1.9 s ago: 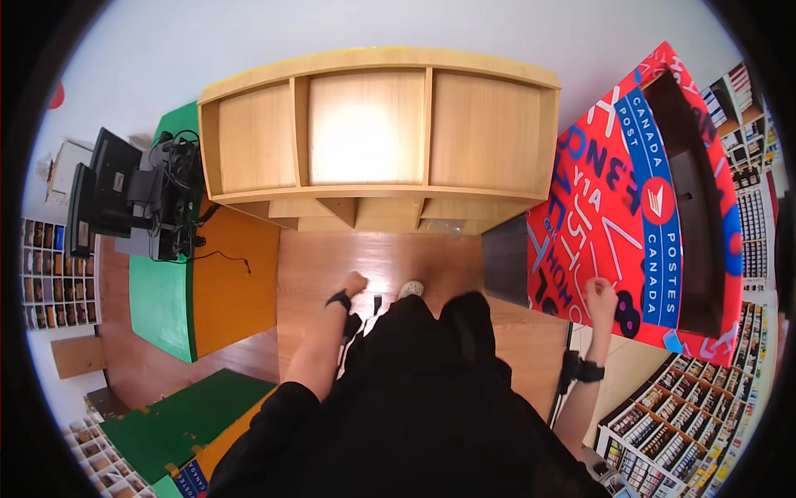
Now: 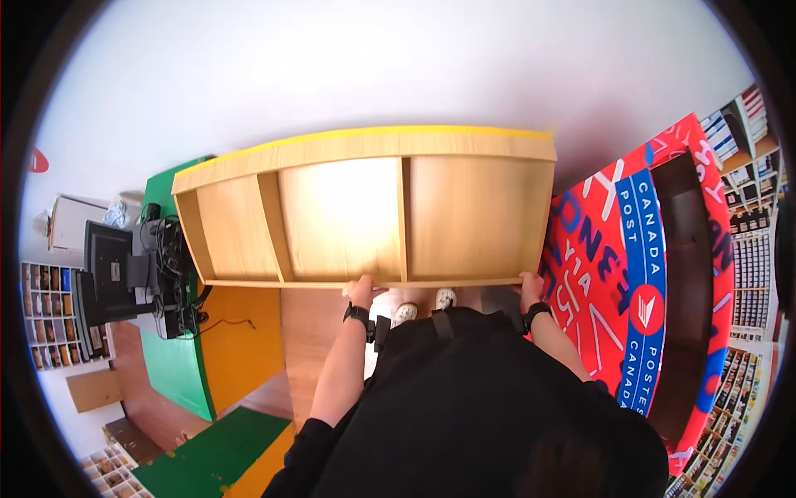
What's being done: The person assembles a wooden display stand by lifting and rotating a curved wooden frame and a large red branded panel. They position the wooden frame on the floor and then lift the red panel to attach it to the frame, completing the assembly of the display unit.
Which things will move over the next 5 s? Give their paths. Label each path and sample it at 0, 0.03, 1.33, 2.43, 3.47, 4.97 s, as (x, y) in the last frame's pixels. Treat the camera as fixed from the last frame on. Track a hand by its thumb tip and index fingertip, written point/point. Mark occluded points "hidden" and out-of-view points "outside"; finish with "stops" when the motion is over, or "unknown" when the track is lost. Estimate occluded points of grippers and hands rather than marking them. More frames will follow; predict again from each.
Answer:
wooden shelf unit with yellow trim: (354, 214) (360, 212) (369, 233) stops
red Canada Post mailbox display: (634, 293) (634, 293) (634, 293) (677, 330) (658, 315) (657, 380)
left hand: (372, 277)/(369, 280) (374, 275)/(373, 278) (374, 294)/(375, 290) (628, 434)/(643, 414) (610, 421)/(618, 399) (632, 475)/(634, 447)
right hand: (523, 274)/(523, 269) (525, 275)/(526, 270) (643, 472)/(649, 468) (697, 420)/(705, 415) (680, 379)/(674, 375) (665, 485)/(676, 483)

